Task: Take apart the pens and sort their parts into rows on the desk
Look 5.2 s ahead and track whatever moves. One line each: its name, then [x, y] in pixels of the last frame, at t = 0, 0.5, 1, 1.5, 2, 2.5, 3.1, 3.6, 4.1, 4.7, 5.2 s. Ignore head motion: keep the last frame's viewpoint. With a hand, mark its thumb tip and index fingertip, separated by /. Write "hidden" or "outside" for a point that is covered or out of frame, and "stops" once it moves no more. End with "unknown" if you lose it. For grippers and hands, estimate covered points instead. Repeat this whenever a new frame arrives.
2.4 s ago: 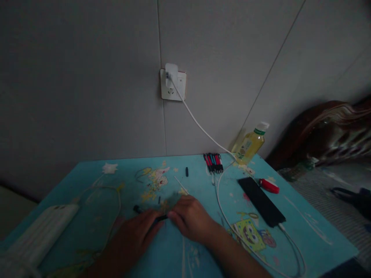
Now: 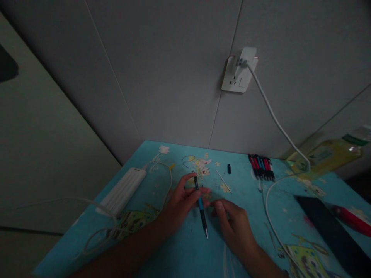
blue pen with black grip: [201, 205] [202, 213] [200, 209] [211, 183] [253, 163] [250, 163] stops
white ink refill: [224, 181] [224, 181] [224, 181] [224, 181] [224, 181] [224, 181] [222, 178] [219, 178] [218, 182] [215, 184] [208, 193]
left hand: [199, 191]/[196, 176] [204, 199]/[205, 180] [199, 195]/[197, 178] [195, 185]/[187, 169] [195, 193]/[200, 190] [192, 191]/[196, 189] [196, 200]/[197, 201] [199, 194]/[200, 192] [192, 181]/[193, 178] [194, 188]/[196, 184] [198, 194]/[199, 194]
right hand: [217, 204]/[212, 214] [213, 210]/[209, 219] [211, 210]/[208, 219] [221, 197]/[216, 196] [255, 169]/[258, 175] [254, 170]/[256, 172] [228, 188]/[226, 186] [230, 185]/[230, 189] [229, 188]/[230, 190] [229, 190]/[226, 191] [218, 196]/[216, 196]

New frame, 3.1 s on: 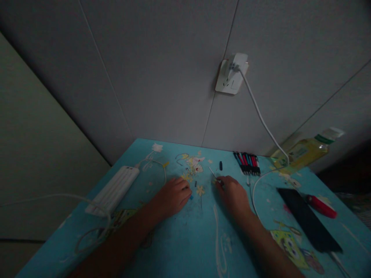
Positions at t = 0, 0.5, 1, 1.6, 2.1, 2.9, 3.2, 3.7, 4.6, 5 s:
blue pen barrel with black clicker: [189, 196] [191, 186] [186, 187] [187, 185] [190, 188] [190, 193] hidden hidden hidden hidden
white ink refill: [214, 175] [212, 174] [210, 178] [208, 180] [202, 188] [200, 193] [198, 196] [199, 198] hidden hidden
left hand: [190, 195]/[191, 196] [193, 190]/[194, 188] [186, 178]/[188, 175] [188, 184]/[190, 180] [192, 190]/[192, 190] [194, 196]/[190, 197] [195, 198]/[191, 199] [195, 200]/[192, 200] [185, 184]/[186, 185] [190, 186]/[187, 190]
right hand: [220, 183]/[218, 181] [221, 181]/[221, 184] [220, 183]/[221, 186] [221, 185]/[218, 187] [211, 191]/[209, 191] [207, 196]/[203, 194] [203, 198]/[199, 196] [201, 199]/[198, 200] [199, 185]/[199, 187] [201, 187]/[200, 188]

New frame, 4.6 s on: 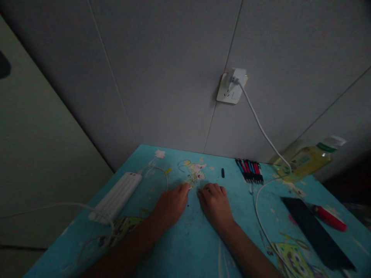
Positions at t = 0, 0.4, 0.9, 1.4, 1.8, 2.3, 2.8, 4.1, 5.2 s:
black pen grip: [223, 173] [223, 173] [223, 173] [223, 173] [223, 173] [223, 173] [224, 171] [208, 202] [207, 206]
left hand: [187, 192]/[188, 192] [191, 194]/[188, 198] [191, 198]/[191, 201] [193, 201]/[195, 202] [194, 202]/[195, 204] [196, 201]/[195, 201] [195, 200]/[194, 204] [197, 207]/[205, 197] [197, 208]/[204, 203]
right hand: [201, 193]/[201, 195] [203, 195]/[202, 196] [202, 198]/[200, 196] [205, 200]/[202, 200] [204, 200]/[200, 199] [203, 203]/[196, 197] [224, 171]/[225, 172] [211, 206]/[208, 201] [212, 205]/[210, 211]

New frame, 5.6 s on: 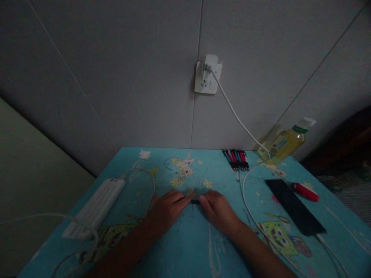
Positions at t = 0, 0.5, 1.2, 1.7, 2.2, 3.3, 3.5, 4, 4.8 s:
blue pen barrel with black clicker: [190, 202] [189, 201] [184, 194] [187, 198] [188, 202] [184, 194] [179, 189] [176, 187] [179, 194]
black pen grip: [195, 202] [194, 202] [191, 190] [193, 196] [194, 200] [193, 197] [194, 198] [184, 202] [188, 200]
silver pen tip: [238, 179] [238, 179] [238, 179] [200, 195] [202, 199] hidden hidden hidden hidden
left hand: [186, 205]/[193, 198] [185, 204]/[193, 196] [183, 199]/[189, 190] [186, 201]/[189, 195] [188, 205]/[192, 198] [184, 196]/[186, 192] [182, 197]/[188, 194] [181, 189]/[167, 168] [179, 187]/[180, 187]
right hand: [199, 200]/[198, 207] [198, 199]/[200, 214] [240, 182]/[238, 183] [202, 196]/[199, 194] [204, 197]/[201, 196] [199, 200]/[198, 202] [197, 202]/[191, 197] [190, 209]/[184, 205] [194, 205]/[194, 208]

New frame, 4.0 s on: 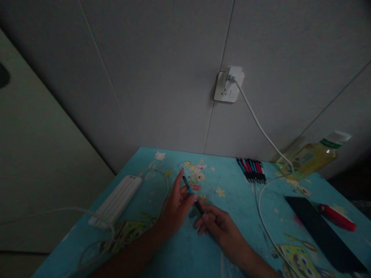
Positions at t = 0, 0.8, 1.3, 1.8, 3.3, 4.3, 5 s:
blue pen barrel with black clicker: [191, 192] [192, 199] [192, 195] [189, 197] [191, 197] [245, 167] [244, 168]
black pen grip: [199, 208] [204, 207] [205, 203] [200, 208] [200, 210] hidden [249, 176]
left hand: [196, 195]/[183, 172] [194, 192]/[194, 192] [196, 193]/[199, 197] [193, 194]/[196, 200] [199, 200]/[203, 201] [198, 211]/[202, 212] [199, 213]/[195, 222]
right hand: [204, 216]/[197, 211] [208, 212]/[207, 216] [209, 211]/[208, 215] [207, 212]/[203, 235] [204, 217]/[200, 219] [250, 180]/[247, 184] [220, 209]/[219, 217]

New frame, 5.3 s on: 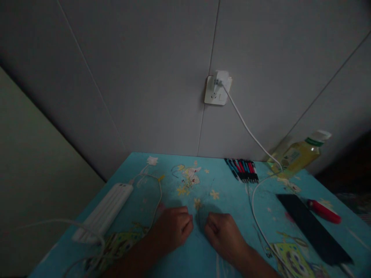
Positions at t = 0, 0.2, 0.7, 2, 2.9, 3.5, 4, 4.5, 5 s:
blue pen barrel with black clicker: [236, 168] [236, 168] [236, 168] [236, 168] [236, 168] [236, 168] [237, 167] [190, 199] [186, 205]
black pen grip: [241, 176] [241, 176] [241, 176] [241, 176] [241, 176] hidden hidden [201, 203] [198, 213]
left hand: [189, 218]/[183, 230] [193, 224]/[187, 233] [194, 224]/[187, 234] [194, 225]/[187, 235] [194, 226]/[187, 236] [196, 227]/[191, 237] [196, 228]/[191, 236] [198, 226]/[207, 220] [192, 212]/[197, 207]
right hand: [210, 225]/[213, 236] [215, 221]/[221, 230] [214, 219]/[220, 228] [214, 222]/[218, 230] [244, 188]/[245, 189] [243, 183]/[241, 182] [238, 176]/[241, 177] [210, 205]/[207, 209] [204, 213]/[201, 222]

